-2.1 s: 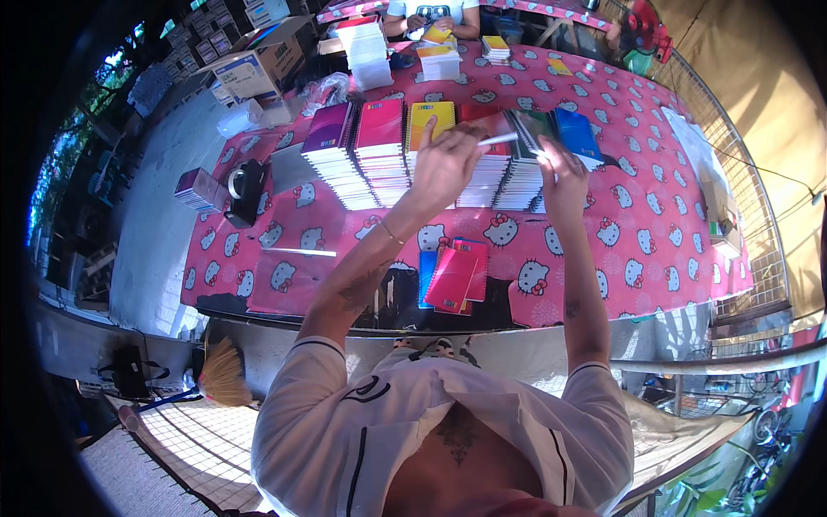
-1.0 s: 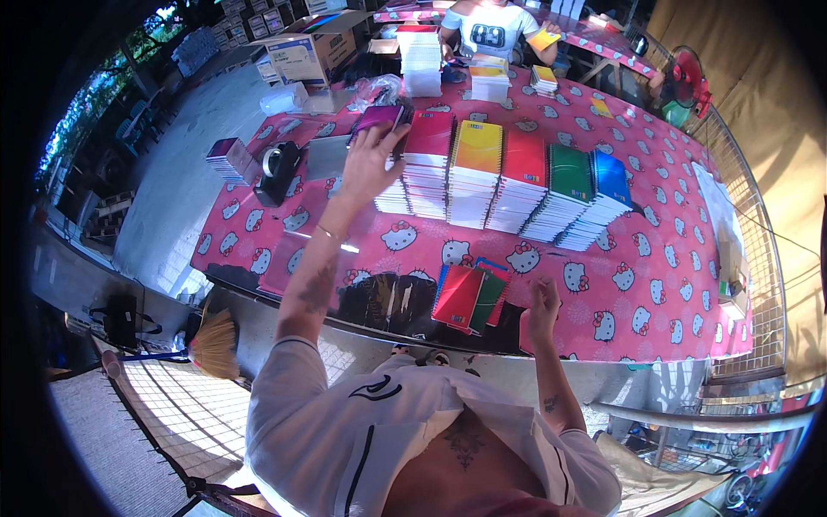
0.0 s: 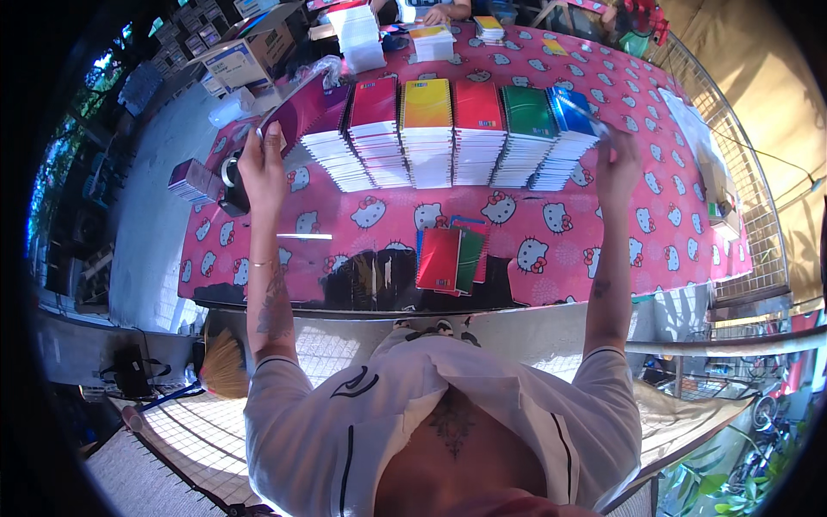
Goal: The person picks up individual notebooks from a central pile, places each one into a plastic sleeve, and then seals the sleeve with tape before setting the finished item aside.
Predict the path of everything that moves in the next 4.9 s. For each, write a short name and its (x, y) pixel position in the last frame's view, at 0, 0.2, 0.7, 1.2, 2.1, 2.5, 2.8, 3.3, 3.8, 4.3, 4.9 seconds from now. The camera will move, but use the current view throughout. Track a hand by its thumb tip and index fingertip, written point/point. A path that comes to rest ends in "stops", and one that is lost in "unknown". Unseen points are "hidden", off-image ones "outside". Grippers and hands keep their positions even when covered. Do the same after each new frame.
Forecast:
purple spiral notebook: (292, 114) (303, 118) (272, 127) (242, 161) (259, 172) (252, 184) (456, 241) (413, 245) hidden hidden hidden
purple spiral notebook: (331, 111) (331, 111) (331, 111) (331, 111) (326, 105) (415, 205) (483, 259) (443, 231) hidden hidden hidden
bundle of assorted spiral notebooks: (451, 255) (451, 255) (451, 255) (451, 255) (451, 255) (451, 255) (451, 255) (423, 258) (386, 248) (402, 252) (411, 260)
left hand: (277, 126)/(277, 120) (271, 132)/(276, 124) (258, 146)/(261, 139) (240, 177)/(239, 166) (249, 198)/(248, 181) (272, 215)/(256, 193) (472, 297)/(472, 261) (413, 251)/(418, 238) (395, 273)/(392, 229) (414, 273)/(405, 230) (423, 287)/(414, 227)
right hand: (600, 143)/(604, 130) (618, 143)/(620, 133) (504, 133)/(505, 107) (364, 117)/(357, 108) (331, 136)/(320, 116) (435, 242)/(417, 226) (503, 256)/(506, 245) (429, 245)/(442, 234) (424, 259)/(444, 208) (397, 266)/(434, 225) (404, 274)/(422, 238)

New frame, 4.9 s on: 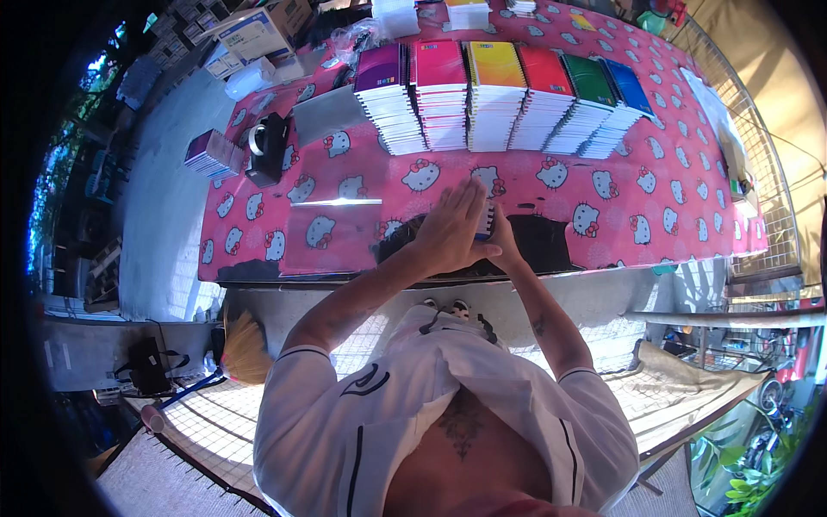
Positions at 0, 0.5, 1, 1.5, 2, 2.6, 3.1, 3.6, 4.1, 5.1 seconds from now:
bundle of assorted spiral notebooks: (482, 221) (372, 209) (339, 195) (331, 195) stops
clear plastic wrapping sheet: (333, 215) (333, 215) (333, 215) (333, 215) (331, 216) (320, 198) (333, 183) (337, 179) (341, 177) (324, 175)
left hand: (489, 249)/(482, 187) (371, 197)/(360, 192) (341, 181)/(331, 196) (322, 182)/(325, 196) (319, 259)/(318, 252) (308, 202)/(308, 197) (349, 158)/(349, 155) (351, 158)/(350, 152) (347, 159)/(351, 151) (341, 195)/(345, 186)
right hand: (462, 238)/(479, 201) (429, 227)/(438, 193) (386, 221)/(387, 179) (381, 191)/(385, 192) (366, 258)/(364, 252) (355, 209)/(359, 191) (329, 234)/(326, 207) (331, 234)/(325, 206) (330, 234)/(323, 206) (335, 236)/(331, 208)

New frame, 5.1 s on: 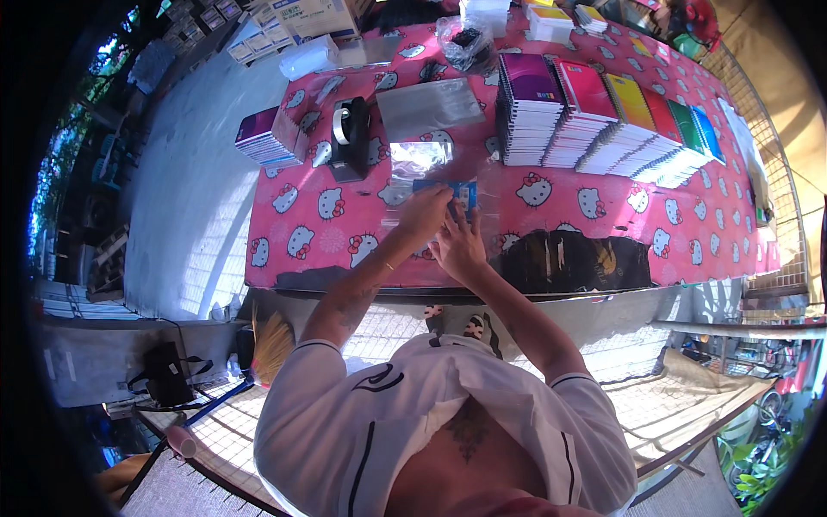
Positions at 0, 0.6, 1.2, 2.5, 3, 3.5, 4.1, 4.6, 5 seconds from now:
bundle of assorted spiral notebooks: (447, 202) (447, 202) (447, 202) (444, 199) (440, 195) (430, 200) (423, 205) (443, 202) (440, 198)
clear plastic wrapping sheet: (437, 178) (454, 201) (444, 200) (443, 198) (440, 192) (431, 196) (424, 201) (445, 199) (441, 192)
left hand: (447, 201)/(450, 192) (448, 207)/(453, 192) (370, 188)/(359, 175) (443, 210)/(424, 208) (413, 204)/(414, 190) (339, 154)/(339, 154) (407, 185)/(412, 172) (439, 179)/(444, 176) (436, 174)/(420, 139)
right hand: (433, 244)/(433, 214) (512, 192)/(513, 170) (464, 223)/(462, 200) (450, 225)/(453, 197) (481, 141)/(469, 169) (442, 193)/(437, 180) (418, 203)/(416, 181) (458, 187)/(452, 176) (446, 173)/(441, 149)

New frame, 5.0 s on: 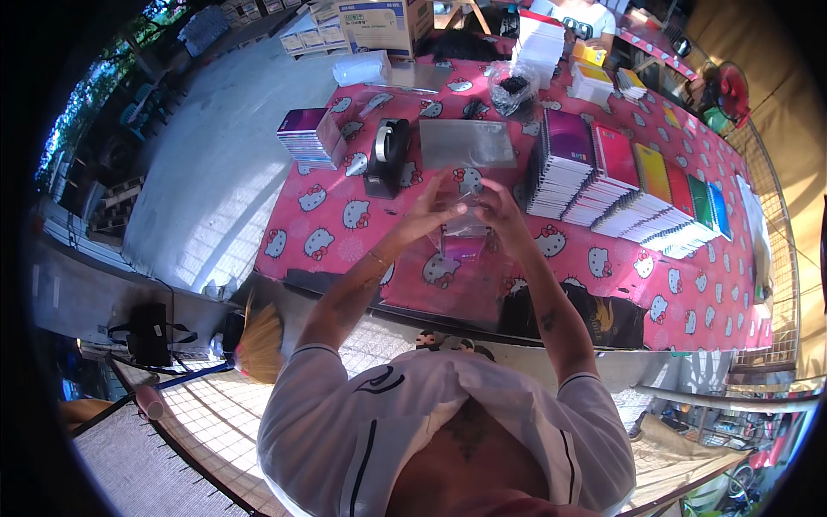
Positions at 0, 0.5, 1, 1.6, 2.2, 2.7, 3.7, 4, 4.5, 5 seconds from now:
bundle of assorted spiral notebooks: (465, 233) (466, 242) (464, 232) (468, 233) (466, 232) (480, 231) (454, 247) (456, 243) (455, 246) (463, 247)
clear plastic wrapping sheet: (465, 227) (465, 238) (464, 228) (468, 230) (466, 229) (480, 230) (454, 245) (456, 239) (454, 242) (463, 241)
left hand: (465, 209)/(456, 173) (456, 243)/(464, 221) (465, 224)/(460, 198) (375, 175)/(375, 175) (467, 214)/(461, 207) (476, 235)/(473, 198) (380, 173)/(378, 170) (378, 172)/(379, 173) (415, 231)/(424, 221) (441, 236)/(450, 233)
right hand: (474, 211)/(474, 187) (475, 241)/(472, 226) (477, 224)/(485, 200) (479, 224)/(484, 210) (478, 225)/(485, 210) (495, 222)/(497, 215) (464, 237)/(467, 217) (446, 255)/(446, 234) (439, 261)/(446, 236) (489, 242)/(483, 232)

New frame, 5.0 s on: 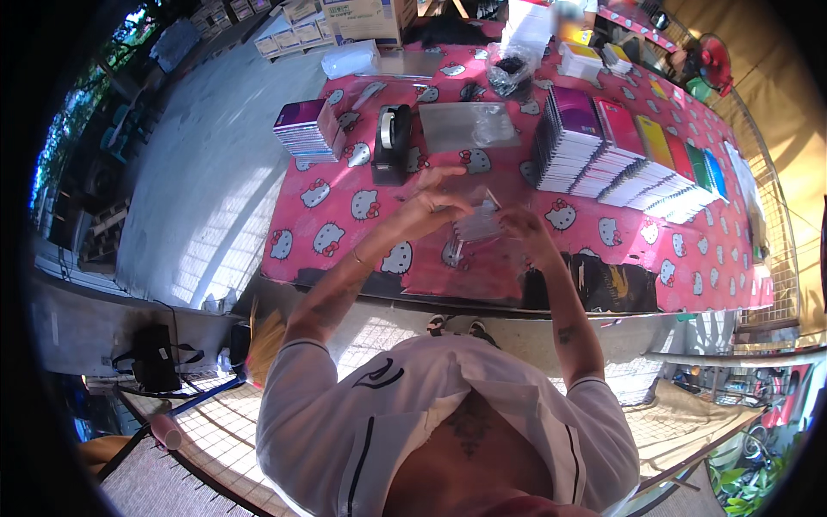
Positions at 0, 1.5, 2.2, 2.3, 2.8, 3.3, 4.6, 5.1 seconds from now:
clear plastic wrapping sheet: (479, 221) (469, 224) (469, 228) (471, 230) (464, 219) (469, 220) (471, 225) (474, 237)
left hand: (460, 218)/(469, 214) (441, 214)/(442, 207) (469, 215)/(474, 210) (478, 217)/(483, 208) (452, 206)/(444, 196) (464, 145)/(465, 136) (471, 260)/(448, 191) (464, 249)/(470, 225)
right hand: (505, 220)/(498, 211) (480, 228)/(471, 198) (476, 227)/(470, 215) (475, 231)/(469, 208) (470, 227)/(472, 186) (464, 207)/(462, 186) (482, 214)/(474, 177) (487, 248)/(480, 224)

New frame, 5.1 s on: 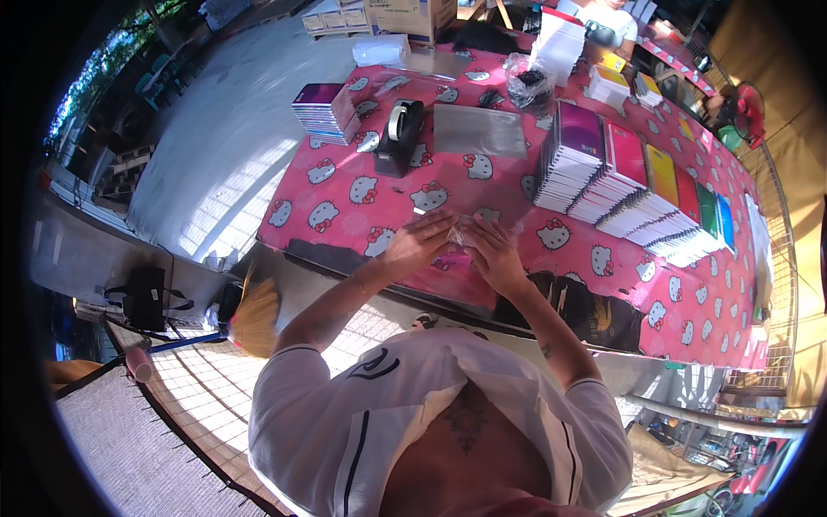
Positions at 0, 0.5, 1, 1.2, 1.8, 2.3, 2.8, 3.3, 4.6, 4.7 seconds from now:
blue spiral notebook: (725, 221) (725, 221) (725, 221) (725, 221) (725, 221) (725, 221) (725, 221) (725, 221) (737, 237) (740, 241)
bundle of assorted spiral notebooks: (457, 240) (461, 225) (456, 226) (454, 226) (458, 228) (466, 228) (465, 231) (424, 197) (446, 84) (446, 84)
clear plastic wrapping sheet: (457, 238) (461, 222) (457, 223) (455, 223) (458, 225) (467, 226) (465, 229) (424, 197) (446, 84) (446, 84)
left hand: (446, 248)/(455, 225) (452, 244)/(463, 227) (470, 232)/(473, 223) (476, 232)/(478, 221) (389, 149)/(383, 147) (374, 163)/(370, 163) (477, 218)/(475, 218) (429, 229)/(422, 186) (704, 241)/(717, 228) (702, 237)/(714, 226)
right hand: (469, 251)/(464, 226) (473, 247)/(468, 236) (475, 242)/(481, 227) (480, 240)/(488, 222) (482, 235)/(493, 221) (486, 233)/(497, 223) (482, 235)/(495, 218) (521, 221)/(511, 213) (729, 260)/(736, 249) (729, 267)/(737, 257)

